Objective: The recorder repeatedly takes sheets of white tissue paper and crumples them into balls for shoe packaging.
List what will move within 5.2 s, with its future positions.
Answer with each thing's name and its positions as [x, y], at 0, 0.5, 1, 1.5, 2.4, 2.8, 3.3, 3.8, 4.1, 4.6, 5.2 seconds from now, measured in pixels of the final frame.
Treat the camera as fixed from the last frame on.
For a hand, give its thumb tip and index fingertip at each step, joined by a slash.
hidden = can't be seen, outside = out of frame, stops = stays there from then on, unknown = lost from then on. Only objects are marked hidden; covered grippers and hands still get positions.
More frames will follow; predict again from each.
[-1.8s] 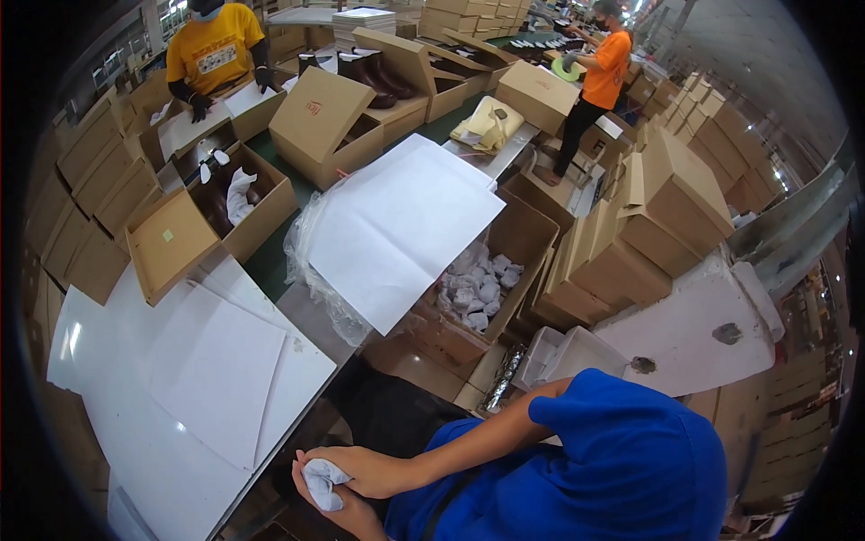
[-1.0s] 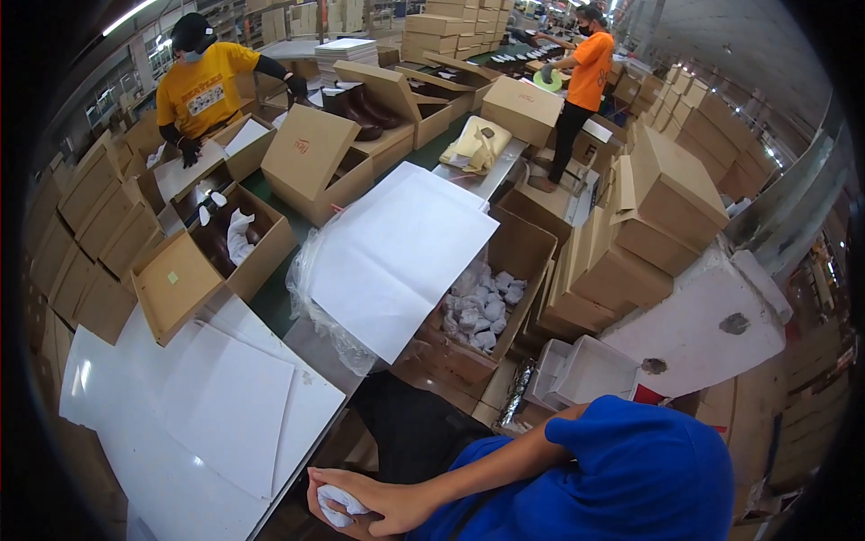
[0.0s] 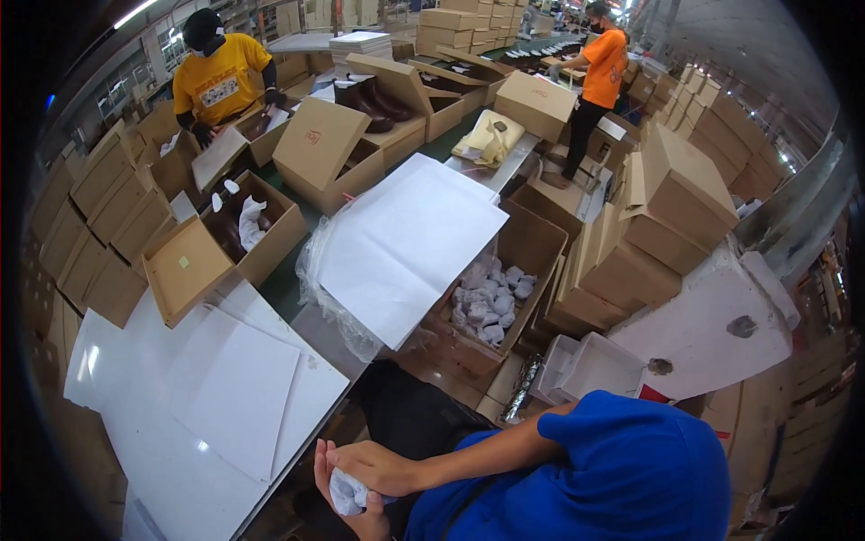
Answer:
left hand: [380, 492]/[313, 451] [380, 488]/[320, 452] [377, 477]/[330, 447] [340, 505]/[298, 472] [323, 492]/[319, 483] [342, 507]/[341, 502] outside [364, 522]/[365, 529] [356, 528]/[370, 531] outside/[406, 536] [359, 463]/[373, 484]
right hand: [330, 459]/[340, 479] [323, 452]/[333, 465] [337, 457]/[355, 471] [350, 506]/[331, 492] [287, 279]/[273, 238] [317, 367]/[300, 351] [323, 349]/[314, 337] [320, 346]/[310, 338] [324, 347]/[314, 341] [329, 350]/[307, 342] [385, 314]/[373, 291]

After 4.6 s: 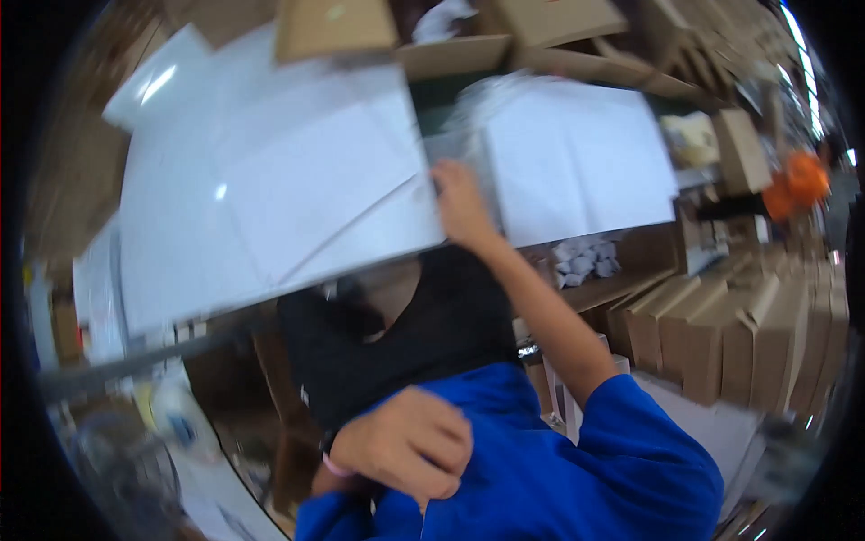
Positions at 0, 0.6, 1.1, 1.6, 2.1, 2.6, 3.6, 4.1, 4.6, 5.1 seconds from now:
white tissue paper sheet: [578, 160] [581, 155] [548, 212] [477, 228] [465, 244] [416, 255] [371, 244] [381, 242] [397, 231] [377, 249]
white tissue paper sheet: hidden hidden hidden hidden hidden [610, 151] [610, 151] [607, 150] [434, 208] hidden
left hand: [435, 513]/[444, 490] [411, 342]/[404, 368] [403, 281]/[416, 258] [340, 255]/[362, 243] [283, 268]/[306, 253] [324, 294]/[324, 279] [303, 335]/[297, 309] [316, 314]/[321, 293] [341, 300]/[341, 275] [332, 318]/[314, 291]
right hand: [450, 192]/[434, 169] [529, 203]/[537, 174] [467, 274]/[455, 246] [587, 233]/[616, 221] [594, 235]/[588, 234] [506, 251]/[519, 239] [567, 168]/[582, 152] [586, 175]/[588, 170] [381, 354]/[375, 341] [388, 332]/[345, 290]

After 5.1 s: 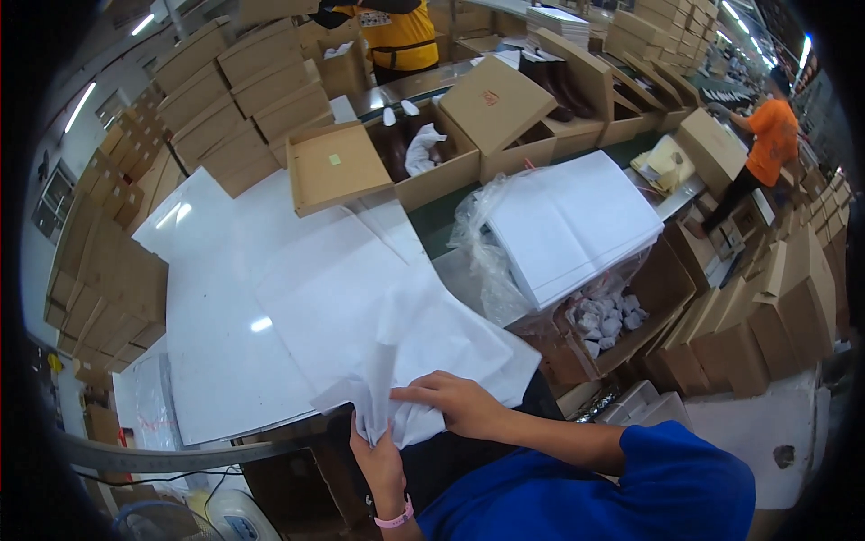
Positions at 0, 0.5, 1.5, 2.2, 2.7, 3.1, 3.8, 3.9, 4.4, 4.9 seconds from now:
white tissue paper sheet: [412, 358] [391, 389] [402, 364] [362, 268] [320, 293] [310, 300] [308, 275] [305, 274] [325, 301] [324, 293]
white tissue wrapping sheet: [331, 291] [331, 291] [331, 291] [331, 291] [331, 291] [338, 326] [331, 299] [328, 298] [346, 316] [340, 298]
left hand: [385, 419]/[365, 400] [369, 428]/[351, 409] [421, 416]/[390, 387] [370, 352]/[337, 330] [358, 365]/[351, 360] [343, 353]/[339, 351] [344, 316]/[326, 288] [338, 315]/[323, 291] [349, 343]/[344, 322] [342, 325]/[330, 302]
right hand: [434, 422]/[391, 392] [412, 438]/[388, 401] [418, 415]/[402, 388] [391, 316]/[382, 290] [361, 327]/[342, 315] [363, 326]/[332, 312] [332, 293]/[334, 288] [335, 291]/[333, 280] [364, 333]/[352, 312] [346, 302]/[349, 299]

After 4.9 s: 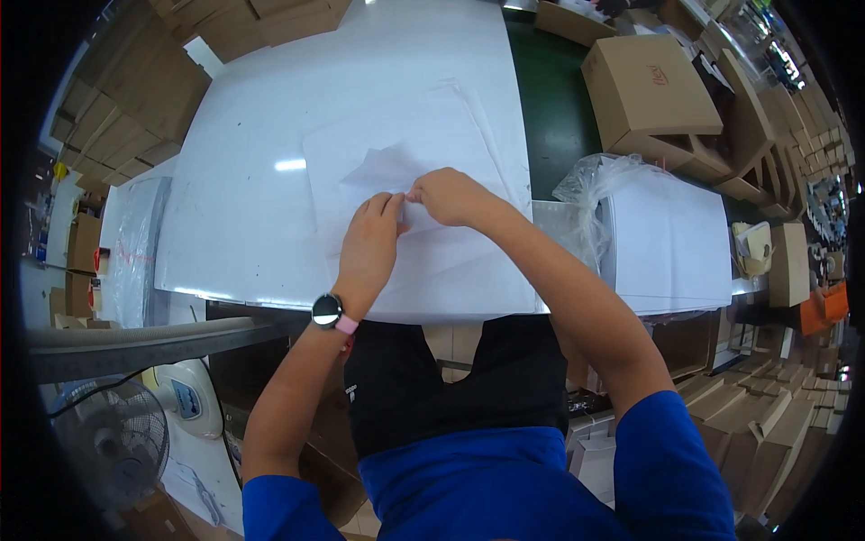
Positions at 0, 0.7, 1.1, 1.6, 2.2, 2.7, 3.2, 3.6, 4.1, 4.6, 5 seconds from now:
white tissue paper sheet: [392, 179] [390, 177] [394, 164] [396, 151] [409, 343] [390, 386] [421, 378] [441, 385] [424, 418] [432, 425] [413, 415]
white tissue wrapping sheet: [403, 189] [385, 174] [384, 161] [387, 149] hidden hidden hidden hidden hidden hidden hidden
left hand: [398, 227]/[396, 194] [383, 186]/[389, 176] [386, 179]/[389, 166] [387, 162]/[388, 138] [414, 329]/[433, 293] [373, 334]/[401, 326] [425, 368]/[459, 347] [467, 440]/[449, 360] [438, 436]/[452, 412] [436, 422]/[446, 380] [408, 398]/[405, 359]
right hand: [413, 200]/[416, 197] [401, 184]/[404, 171] [401, 170]/[399, 165] [402, 153]/[393, 130] [422, 355]/[419, 329] [440, 430]/[398, 431] [426, 429]/[407, 413] [426, 383]/[450, 305] [415, 391]/[386, 375] [440, 416]/[412, 378] [427, 425]/[396, 387]

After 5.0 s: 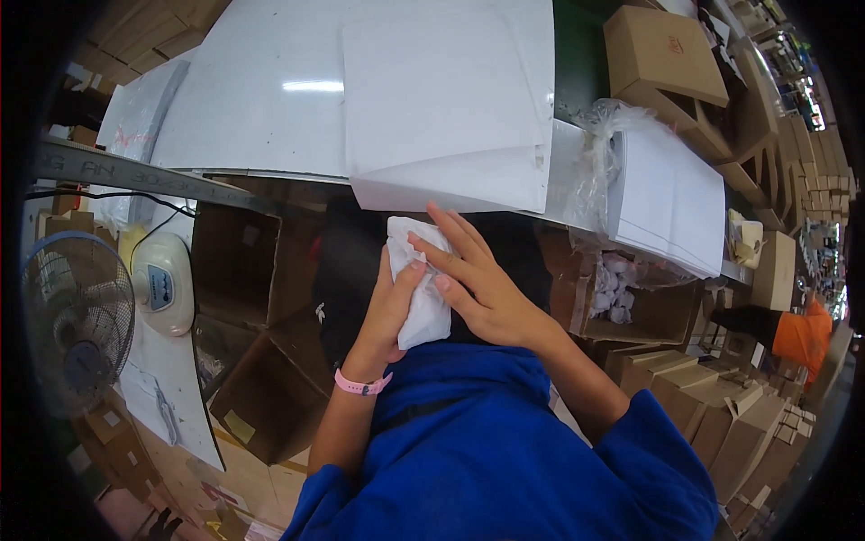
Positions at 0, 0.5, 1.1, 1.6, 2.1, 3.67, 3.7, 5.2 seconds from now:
white tissue paper sheet: [419, 281] [411, 270] [399, 232] [447, 227] [393, 268] [422, 263] [430, 258] [478, 298]
left hand: [418, 259]/[415, 228] [393, 250]/[417, 231] [412, 227]/[349, 186] [403, 227]/[384, 196] [374, 283]/[373, 216] [442, 253]/[407, 200] [448, 250]/[413, 195] [519, 327]/[484, 194]
right hand: [436, 290]/[411, 238] [430, 296]/[417, 258] [416, 262]/[415, 228] [466, 229]/[469, 211] [402, 292]/[406, 229] [425, 276]/[431, 218] [428, 273]/[440, 213] [497, 236]/[460, 260]

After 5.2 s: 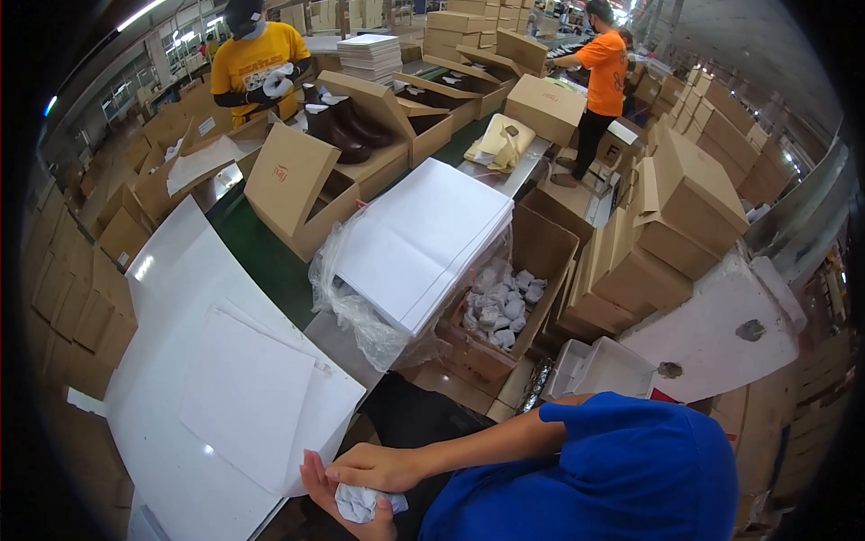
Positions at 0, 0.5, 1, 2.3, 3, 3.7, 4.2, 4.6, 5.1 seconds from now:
white tissue paper sheet: [423, 241] [423, 241] [423, 241] [423, 241] [423, 241] [419, 237] [352, 354] [343, 405] [328, 419]
left hand: [387, 499]/[301, 465] [390, 489]/[327, 453] [340, 489]/[327, 456] [357, 489]/[352, 476] [289, 516]/[285, 509] [314, 477]/[315, 472] [323, 454]/[337, 430] [315, 504]/[307, 496] [314, 503]/[287, 495]
right hand: [330, 472]/[346, 490] [338, 457]/[342, 475] [375, 493]/[346, 470] [383, 270]/[394, 249] [345, 357]/[335, 338] [412, 292]/[410, 286] [378, 459]/[375, 454] [392, 311]/[387, 297] [405, 291]/[404, 286]

